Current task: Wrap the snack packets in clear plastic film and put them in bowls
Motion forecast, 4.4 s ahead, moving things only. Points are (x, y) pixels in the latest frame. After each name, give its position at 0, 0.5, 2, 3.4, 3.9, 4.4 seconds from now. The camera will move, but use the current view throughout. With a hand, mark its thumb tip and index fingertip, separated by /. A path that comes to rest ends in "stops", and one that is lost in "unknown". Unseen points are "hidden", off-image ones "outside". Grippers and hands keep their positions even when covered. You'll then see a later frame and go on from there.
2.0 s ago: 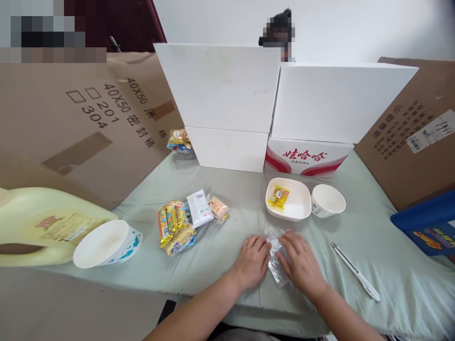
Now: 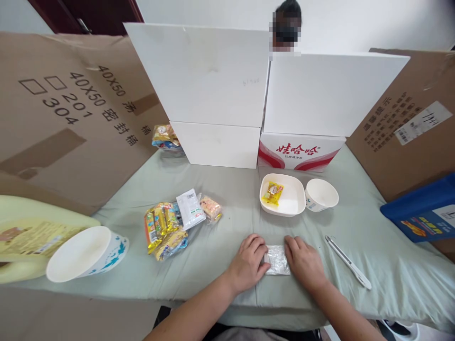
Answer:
clear plastic film: (194, 224) (194, 224) hidden (275, 255) (274, 246) (261, 236)
white snack packet: (191, 208) (191, 208) (193, 203) (273, 247) (274, 244) (257, 233)
white utility knife: (349, 263) (349, 263) (343, 259) (309, 255) (305, 251) (290, 239)
left hand: (268, 263)/(270, 253) (253, 250)/(263, 241) (188, 212)/(195, 202) (252, 245)/(259, 236) (254, 242)/(261, 238) (269, 254)/(278, 242)
right hand: (288, 244)/(286, 240) (277, 276)/(266, 261) (334, 262)/(334, 251) (290, 262)/(293, 241) (294, 250)/(289, 247) (279, 241)/(273, 237)

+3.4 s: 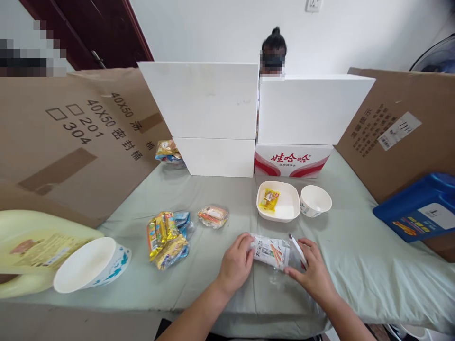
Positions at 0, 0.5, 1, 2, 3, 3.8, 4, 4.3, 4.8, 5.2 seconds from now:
clear plastic film: (273, 260) (272, 251) (259, 242) (264, 248) (255, 284) (268, 257) (268, 253) (270, 251) (267, 260) (252, 282)
white snack packet: (270, 252) (272, 249) (255, 239) (266, 244) (267, 248) (275, 228) (289, 193) (276, 195) (281, 201) (281, 201)
white utility knife: (300, 254) (294, 251) (281, 240) (349, 271) stops
left hand: (251, 251)/(257, 241) (252, 248)/(259, 244) (267, 259)/(275, 246) (247, 251)/(255, 250) (258, 264)/(262, 233) (272, 301)/(281, 282) (272, 303)/(282, 283) (273, 302)/(280, 283) (273, 303)/(279, 280) (226, 256)/(227, 242)
right hand: (288, 267)/(290, 246) (291, 254)/(287, 252) (276, 246)/(271, 242) (287, 270)/(285, 243) (274, 263)/(272, 265) (280, 240)/(272, 217) (285, 202)/(292, 191) (272, 198)/(282, 192) (267, 248)/(262, 243) (290, 284)/(292, 277)

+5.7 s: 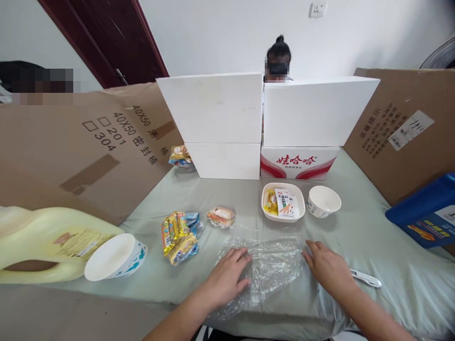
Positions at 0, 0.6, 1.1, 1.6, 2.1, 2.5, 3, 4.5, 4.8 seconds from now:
clear plastic film: (263, 270) (264, 263) (270, 267) (269, 274) (270, 262) (270, 260) (268, 258) (269, 259) (269, 255)
left hand: (246, 279)/(254, 258) (245, 256)/(246, 237) (245, 330)/(250, 304) (234, 285)/(239, 286) (240, 249)/(243, 237) (238, 244)/(240, 232) (236, 238)/(236, 230) (230, 275)/(237, 276) (230, 262)/(234, 264)
right hand: (303, 252)/(302, 242) (286, 256)/(287, 233) (284, 320)/(272, 303) (313, 305)/(305, 291) (304, 260)/(304, 248) (306, 266)/(307, 244) (305, 250)/(298, 241) (313, 296)/(305, 281) (314, 284)/(309, 282)

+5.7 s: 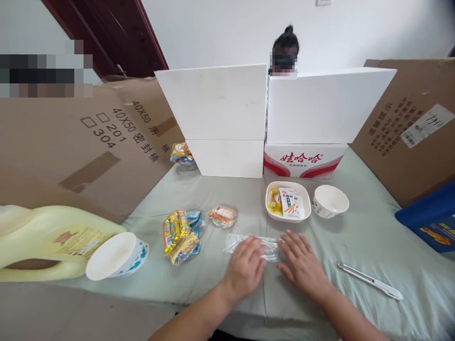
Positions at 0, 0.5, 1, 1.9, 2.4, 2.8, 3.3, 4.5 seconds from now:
clear plastic film: (268, 248) (274, 260) (293, 289) (282, 263) (282, 255) (285, 272) (285, 278) (281, 263)
left hand: (263, 261)/(264, 244) (254, 268)/(256, 251) (285, 307)/(298, 306) (272, 271)/(277, 264) (278, 259)/(283, 253) (281, 265)/(288, 259) (284, 275)/(292, 259) (272, 265)/(279, 252)
right hand: (281, 262)/(279, 242) (305, 309)/(299, 276) (321, 331)/(307, 334) (281, 245)/(276, 237) (284, 302)/(276, 272) (298, 322)/(286, 293) (290, 301)/(281, 295) (288, 276)/(278, 266)

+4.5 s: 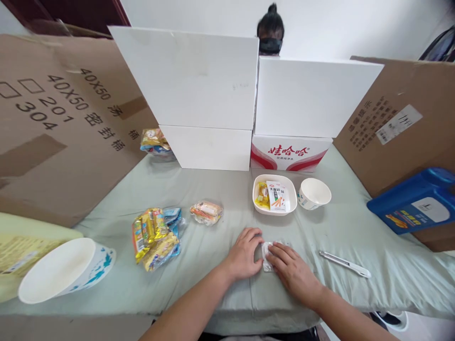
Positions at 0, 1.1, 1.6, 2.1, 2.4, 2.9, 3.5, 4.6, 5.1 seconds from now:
white utility knife: (346, 264) (346, 264) (339, 261) (327, 259) (334, 259) (345, 260) (344, 265) stops
orange and gold snack packets: (205, 212) (205, 212) (215, 214) (264, 249) (260, 249) (268, 247) (261, 252) (264, 243) (244, 245)
clear plastic film: (207, 217) (207, 217) (218, 218) (265, 251) (260, 250) (269, 249) (260, 253) (272, 260) (256, 264)
left hand: (259, 258)/(265, 245) (253, 248)/(261, 241) (211, 222)/(219, 206) (253, 239)/(258, 230) (257, 252)/(260, 236) (255, 248)/(265, 244) (211, 259)/(226, 256) (262, 258)/(266, 238) (241, 258)/(246, 236)
right hand: (274, 267)/(264, 259) (311, 187)/(313, 192) (333, 261)/(327, 251) (319, 259)/(316, 252) (283, 257)/(270, 252) (317, 252)/(314, 242) (308, 259)/(302, 258) (287, 281)/(288, 288) (280, 251)/(275, 237)

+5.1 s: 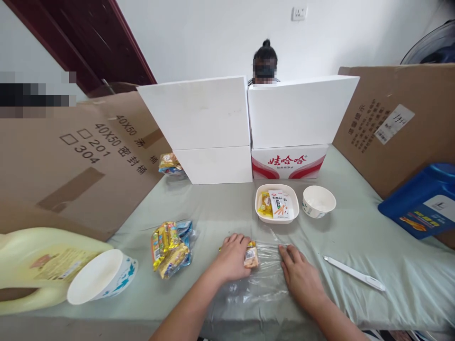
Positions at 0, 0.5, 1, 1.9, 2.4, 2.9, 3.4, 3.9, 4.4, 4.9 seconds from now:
orange and gold snack packets: (250, 255) (263, 193) (286, 202) (283, 205) stops
clear plastic film: (262, 275) (254, 273) (258, 272) (274, 290) (262, 288) (271, 284) (270, 281) (271, 279) (271, 263) (271, 262)
left hand: (246, 268)/(251, 245) (272, 200)/(262, 192) (286, 195)/(270, 186) (270, 287)/(276, 256) (244, 237)/(240, 229) (258, 262)/(256, 238) (226, 334)/(237, 323) (223, 288)/(228, 291) (232, 244)/(233, 244) (239, 242)/(240, 241)
right hand: (286, 260)/(280, 246) (285, 262)/(277, 250) (284, 262)/(277, 249) (274, 279)/(262, 264) (266, 272)/(260, 255) (283, 258)/(288, 233) (329, 340)/(309, 316) (325, 307)/(316, 308) (310, 261)/(309, 249) (305, 259)/(305, 249)

